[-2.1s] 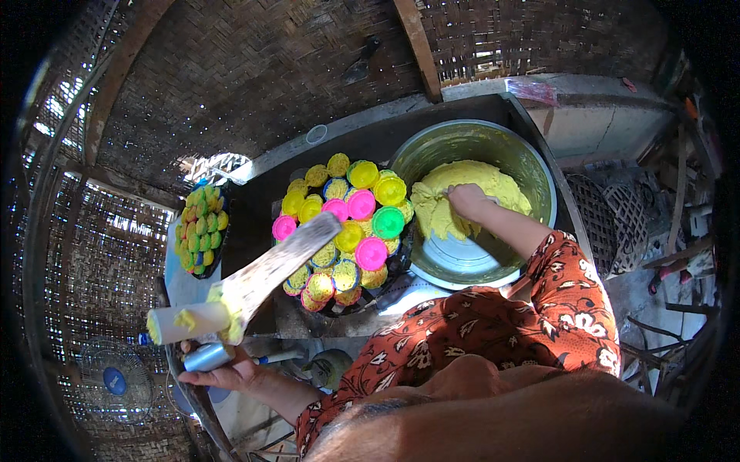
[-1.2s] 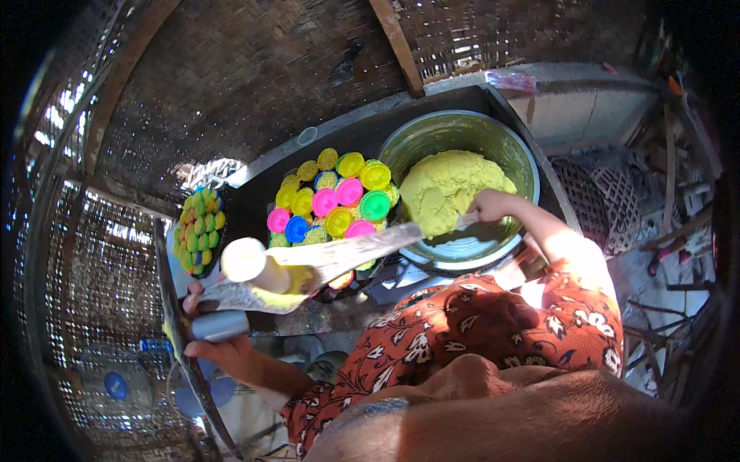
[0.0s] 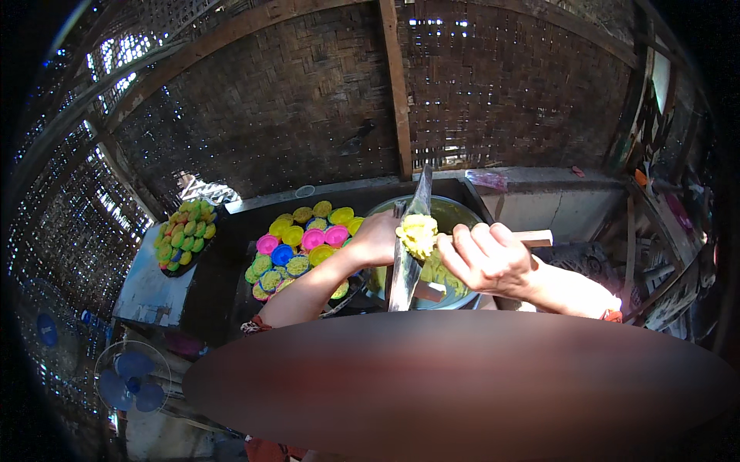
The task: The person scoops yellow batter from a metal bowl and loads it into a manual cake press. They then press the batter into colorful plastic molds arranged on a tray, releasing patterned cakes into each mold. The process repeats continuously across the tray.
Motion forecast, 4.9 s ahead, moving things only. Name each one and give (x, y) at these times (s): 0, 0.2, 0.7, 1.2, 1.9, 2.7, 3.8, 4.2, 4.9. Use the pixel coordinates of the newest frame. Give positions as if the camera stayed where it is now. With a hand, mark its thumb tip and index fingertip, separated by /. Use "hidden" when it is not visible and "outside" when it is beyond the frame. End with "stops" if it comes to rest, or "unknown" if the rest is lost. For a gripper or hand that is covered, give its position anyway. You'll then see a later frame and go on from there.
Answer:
wooden press half with metal barrel: (410, 240) (408, 235) (409, 235) (398, 233) (402, 178) (404, 194) (302, 249) (298, 231) (242, 245)
wooden press half with white plunger: (397, 281) (392, 277) (392, 276) (388, 282) (418, 216) (417, 238) (373, 220) (287, 212) (254, 219)
wooden batter spatula: (480, 240) (486, 229) (498, 222) (474, 225) (487, 195) (456, 205) hidden hidden hidden
left hand: (422, 249)/(415, 231) (414, 245)/(409, 228) (420, 254)/(413, 228) (410, 247)/(403, 228) (413, 178)/(408, 162) (408, 190)/(404, 184) (329, 268)/(332, 242) (309, 258)/(305, 223) (195, 207)/(194, 155)
right hand: (461, 249)/(452, 233) (492, 236)/(488, 225) (511, 232)/(513, 217) (460, 231)/(462, 227) (501, 221)/(508, 212) (470, 221)/(477, 210) (368, 246)/(379, 171) (314, 269)/(278, 213) (320, 232)/(316, 268)

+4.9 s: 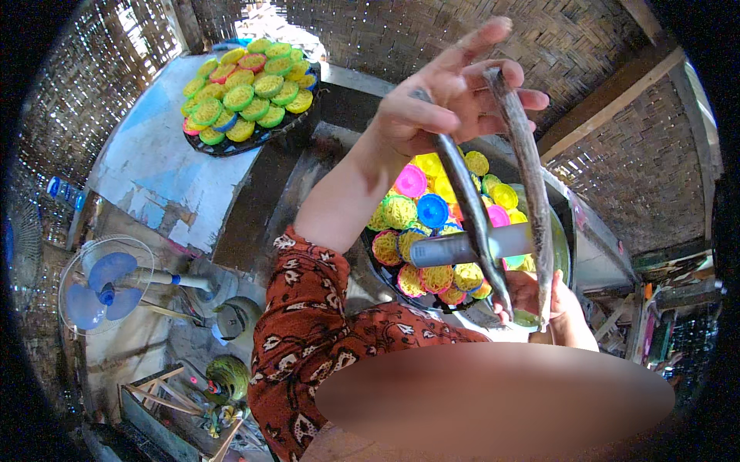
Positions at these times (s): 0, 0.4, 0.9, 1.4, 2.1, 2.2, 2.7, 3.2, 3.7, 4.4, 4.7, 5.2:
wooden press half with metal barrel: (472, 231) (468, 204) (456, 196) (453, 201) (456, 188) (461, 182) (448, 175) (437, 163) (454, 171) (452, 164) (486, 175) (550, 229)
wooden press half with white plunger: (533, 225) (506, 189) (485, 186) (477, 193) (478, 178) (482, 174) (471, 167) (455, 156) (473, 162) (471, 158) (505, 169) (566, 230)
left hand: (454, 129)/(500, 25) (393, 62)/(447, 61) (378, 63)/(420, 57) (383, 74)/(422, 77) (375, 47)/(422, 40) (373, 38)/(423, 28) (372, 55)/(413, 55) (363, 46)/(392, 52) (398, 56)/(435, 60) (405, 140)/(397, 156) (416, 156)/(394, 152) (432, 214)/(435, 197)
right hand: (564, 276)/(498, 271) (547, 230)/(514, 249) (521, 228)/(502, 244) (515, 241)/(503, 258) (515, 231)/(497, 233) (521, 225)/(502, 229) (508, 196)/(497, 231) (487, 191)/(484, 214) (504, 203)/(495, 226) (492, 199)/(478, 213) (519, 212)/(500, 226) (569, 273)/(548, 283)

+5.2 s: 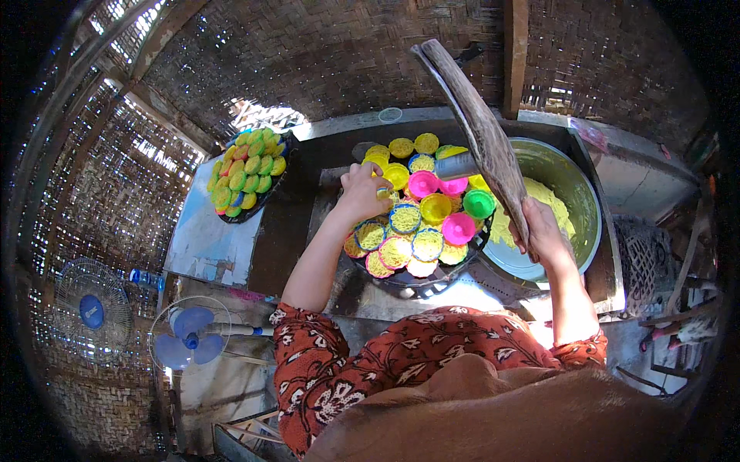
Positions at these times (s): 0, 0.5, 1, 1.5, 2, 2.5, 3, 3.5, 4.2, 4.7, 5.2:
wooden press half with metal barrel: (473, 162) (505, 181) (508, 182) (502, 179) (497, 181) (498, 181) (494, 183) (494, 183) (481, 176) (469, 170) (515, 166)
wooden press half with white plunger: (495, 152) (528, 173) (529, 175) (523, 172) (517, 174) (518, 173) (515, 174) (515, 175) (499, 168) (486, 162) (551, 150)
left hand: (387, 205)/(386, 190) (387, 206)/(379, 187) (384, 202)/(377, 190) (378, 197)/(373, 186) (383, 207)/(380, 195) (375, 191)/(369, 184) (367, 207)/(372, 201) (370, 204)/(382, 196) (377, 197)/(389, 193) (456, 192)/(458, 170) (495, 175)/(488, 164)
right hand: (526, 195)/(515, 219) (557, 220)/(540, 242) (560, 221)/(541, 241) (551, 215)/(536, 234) (547, 214)/(534, 233) stops

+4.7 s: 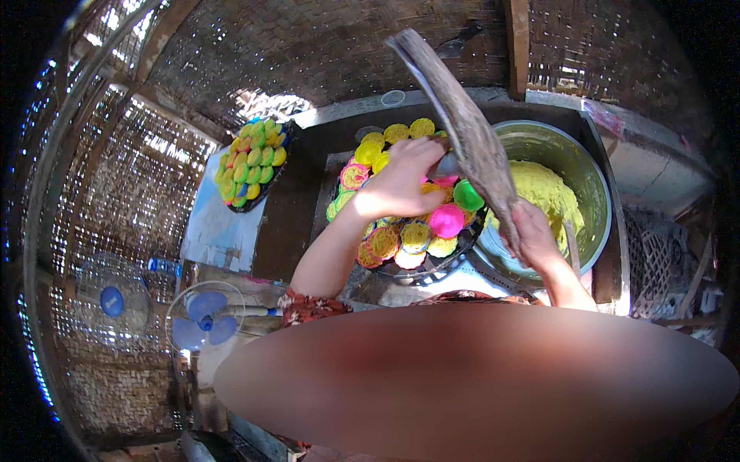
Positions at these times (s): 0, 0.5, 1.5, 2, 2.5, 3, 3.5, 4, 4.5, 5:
wooden press half with metal barrel: (460, 159) (504, 156) (329, 228) (234, 288) (222, 305) (233, 297) (516, 214) (533, 196) (515, 185) (529, 181)
wooden press half with white plunger: (480, 150) (528, 138) (484, 177) (303, 236) (278, 271) (335, 271) (491, 260) (508, 240) (498, 229) (507, 225)
wooden batter spatula: (571, 243) (571, 243) (571, 243) (552, 228) (535, 208) (538, 239) (599, 229) (620, 226) (617, 200) (614, 186)
left hand: (445, 183)/(448, 159) (479, 167)/(475, 154) (365, 221)/(355, 177) (234, 285)/(230, 259) (227, 305)/(218, 293) (248, 302)/(243, 274) (529, 244)/(527, 205) (547, 214)/(533, 190) (528, 195)/(522, 171) (541, 200)/(527, 172)
right hand: (513, 203)/(498, 215) (519, 129)/(540, 50) (535, 216)/(549, 169) (567, 243)/(558, 229) (531, 211)/(528, 207) (544, 242)/(542, 235) (634, 250)/(610, 248) (593, 240)/(594, 230) (642, 230)/(646, 208) (594, 214)/(601, 200)

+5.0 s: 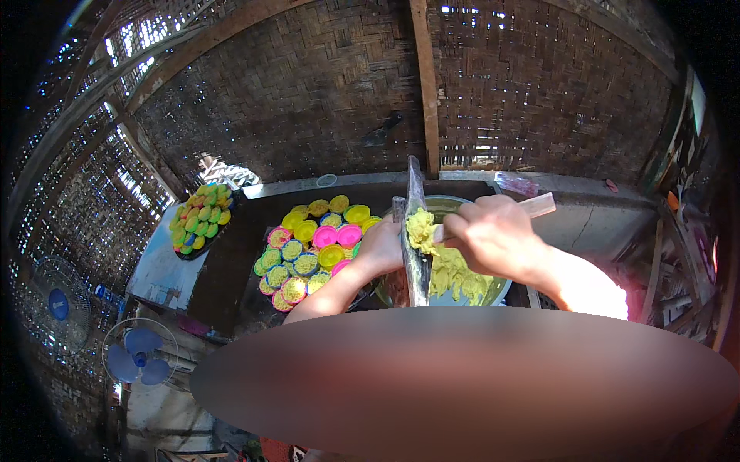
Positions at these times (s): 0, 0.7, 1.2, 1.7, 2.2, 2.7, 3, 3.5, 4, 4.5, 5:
wooden press half with metal barrel: (416, 234) (421, 193) (414, 196) (410, 204) (309, 215) (326, 253) (307, 246) (281, 246) (244, 224) (283, 218) (276, 225)
wooden press half with white plunger: (399, 271) (420, 237) (438, 250) (431, 260) (400, 267) (402, 232) (344, 237) (272, 229) (258, 205) (295, 200) (285, 207)
wooden batter spatula: (486, 222) (473, 215) (472, 228) (464, 234) (498, 282) stops
left hand: (426, 247)/(417, 229) (429, 199)/(420, 183) (421, 196)/(422, 195) (417, 204)/(420, 202) (341, 235)/(348, 214) (339, 261)/(356, 234) (324, 265)/(324, 234) (298, 262)/(291, 228) (197, 161)/(214, 125) (235, 162)/(258, 145) (233, 174)/(247, 163)
right hand: (456, 241)/(461, 228) (477, 229)/(477, 222) (479, 242)/(484, 234) (469, 245)/(476, 234) (446, 263)/(411, 262) (396, 256)/(417, 180) (347, 287)/(335, 219) (284, 287)/(261, 233) (312, 229)/(308, 246) (322, 207)/(328, 233) (307, 219)/(328, 236)

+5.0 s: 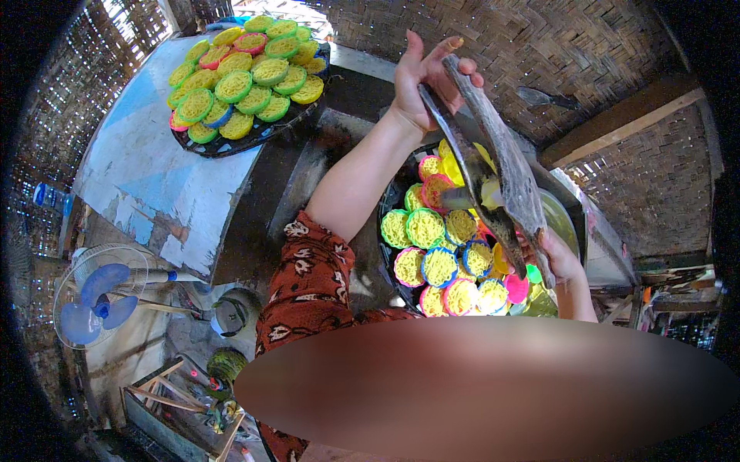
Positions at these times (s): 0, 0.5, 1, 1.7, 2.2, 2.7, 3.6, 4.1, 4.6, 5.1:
wooden press half with metal barrel: (476, 191) (477, 191) (473, 168) (493, 166) (492, 157) (486, 151) (506, 131) (611, 223) (590, 323) (572, 349)
wooden press half with white plunger: (518, 185) (515, 185) (510, 173) (525, 157) (514, 148) (503, 142) (533, 133) (641, 252) (637, 377) (639, 342)
left hand: (400, 33)/(456, 41) (394, 31)/(453, 42) outside (427, 22)/(468, 34) (417, 21)/(451, 37) (409, 16)/(441, 33) (426, 7)/(473, 19) (595, 220)/(594, 205) (558, 327)/(561, 318) (578, 356)/(596, 323)
right hand: (546, 234)/(513, 229) (538, 241)/(511, 236) (537, 229)/(502, 228) (549, 178)/(526, 201) (540, 171)/(525, 187) (529, 170)/(521, 188) (552, 176)/(528, 195) (663, 256)/(665, 210) (619, 369)/(674, 351) (648, 376)/(655, 361)

